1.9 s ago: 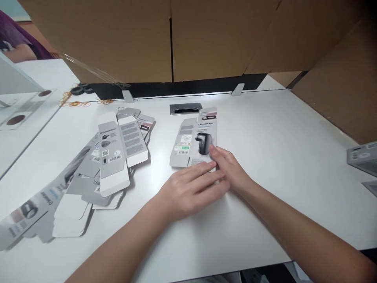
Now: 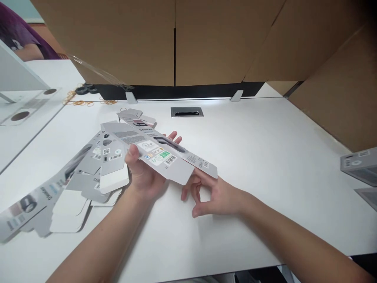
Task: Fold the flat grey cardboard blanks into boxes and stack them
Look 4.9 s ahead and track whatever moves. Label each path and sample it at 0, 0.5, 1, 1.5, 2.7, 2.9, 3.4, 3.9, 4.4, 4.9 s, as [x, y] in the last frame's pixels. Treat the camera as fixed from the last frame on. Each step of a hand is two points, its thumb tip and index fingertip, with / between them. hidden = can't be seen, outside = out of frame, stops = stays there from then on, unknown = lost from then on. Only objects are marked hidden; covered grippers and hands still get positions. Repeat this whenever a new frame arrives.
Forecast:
grey cardboard box blank: [160, 151] [162, 149] [163, 146] [166, 141] [176, 142] [181, 143] [190, 140] [199, 147] [189, 153] [198, 169]
left hand: [130, 139]/[159, 129] [149, 141]/[171, 135] [153, 142]/[171, 135] [161, 139]/[170, 133] [191, 155]/[177, 134] [196, 159]/[187, 144] [203, 170]/[196, 153] [206, 173]/[202, 159] [196, 163]/[190, 150] [202, 167]/[198, 159]
right hand: [186, 220]/[173, 173] [179, 207]/[181, 192] [179, 201]/[181, 188] [183, 190]/[182, 171] [187, 172]/[189, 169] [191, 168]/[194, 169] [194, 162]/[200, 167] [195, 164]/[198, 162] [188, 171]/[193, 169] [197, 160]/[195, 159]

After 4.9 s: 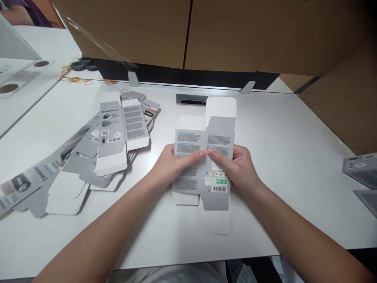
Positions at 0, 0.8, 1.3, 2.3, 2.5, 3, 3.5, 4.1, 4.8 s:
grey cardboard box blank: [204, 160] [191, 154] [177, 139] [181, 136] [167, 131] [175, 136] [188, 143] [193, 142] [185, 139]
left hand: [211, 157]/[204, 149] [193, 132]/[186, 131] [169, 115]/[163, 114] [182, 125]/[173, 125] [163, 117]/[162, 120] [169, 119]/[172, 123] [186, 127]/[188, 127] [190, 125]/[191, 129] [188, 121]/[182, 122]
right hand: [205, 150]/[202, 149] [203, 159]/[202, 167] [206, 156]/[197, 147] [220, 141]/[205, 138] [208, 148]/[201, 146] [198, 169]/[202, 172] [201, 171]/[211, 179] [202, 164]/[230, 170] [209, 159]/[205, 161]

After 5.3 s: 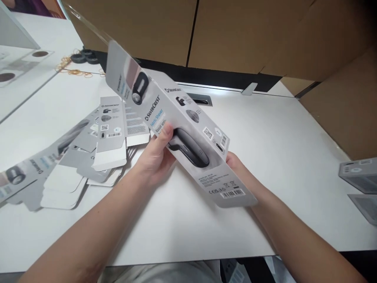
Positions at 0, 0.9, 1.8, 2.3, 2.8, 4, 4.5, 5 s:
grey cardboard box blank: [184, 130] [176, 130] [188, 134] [184, 130] [186, 122] [160, 106] [172, 110] [164, 110]
left hand: [179, 114]/[179, 115] [170, 111]/[178, 115] [188, 123]/[193, 129] [180, 120]/[184, 121] [185, 119]/[187, 118] [163, 107]/[165, 101] [173, 114]/[177, 116] [162, 109]/[167, 110]
right hand: [195, 165]/[204, 165] [199, 165]/[199, 159] [202, 153]/[203, 175] [197, 156]/[201, 174] [197, 154]/[206, 162] [205, 154]/[210, 165] [209, 153]/[214, 164] [201, 163]/[205, 174]

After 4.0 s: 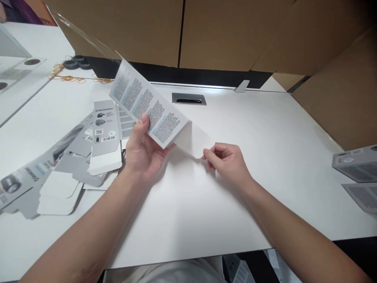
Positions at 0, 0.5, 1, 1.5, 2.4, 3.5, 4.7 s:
grey cardboard box blank: [152, 108] [163, 111] [156, 111] [161, 113] [165, 120] [178, 127] [177, 121]
left hand: [153, 108]/[157, 103] [162, 114]/[169, 116] [153, 110]/[159, 111] [155, 111]/[165, 113] [154, 110]/[166, 113] [193, 134]/[196, 127] [191, 130]/[189, 124]
right hand: [199, 152]/[206, 163] [204, 151]/[209, 162] [195, 162]/[200, 172] [196, 157]/[202, 178] [194, 164]/[209, 124] [197, 165]/[218, 121] [193, 167]/[217, 126]

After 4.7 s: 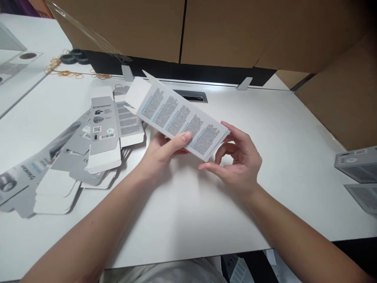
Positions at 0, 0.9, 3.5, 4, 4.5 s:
grey cardboard box blank: [178, 118] [185, 129] hidden hidden hidden
left hand: [192, 127]/[189, 122] [200, 148]/[195, 135] [184, 186]/[183, 147] [123, 128]/[92, 113] [121, 128]/[101, 113]
right hand: [194, 167]/[219, 124] [198, 166]/[213, 141] unknown

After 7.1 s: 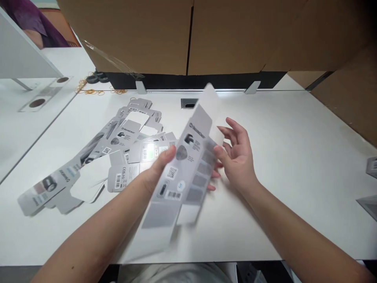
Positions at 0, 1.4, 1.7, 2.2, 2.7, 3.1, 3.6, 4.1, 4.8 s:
grey cardboard box blank: [186, 169] [160, 142] [163, 130] [180, 135] [178, 139] [182, 134] [184, 134] [163, 135] [167, 136]
right hand: [213, 146]/[224, 117] [192, 224]/[182, 153] [212, 176]/[197, 151] [198, 152]/[200, 163] [197, 153]/[198, 157] [202, 148]/[205, 156] [205, 149]/[206, 147] [194, 170]/[195, 153] [195, 170]/[186, 172]

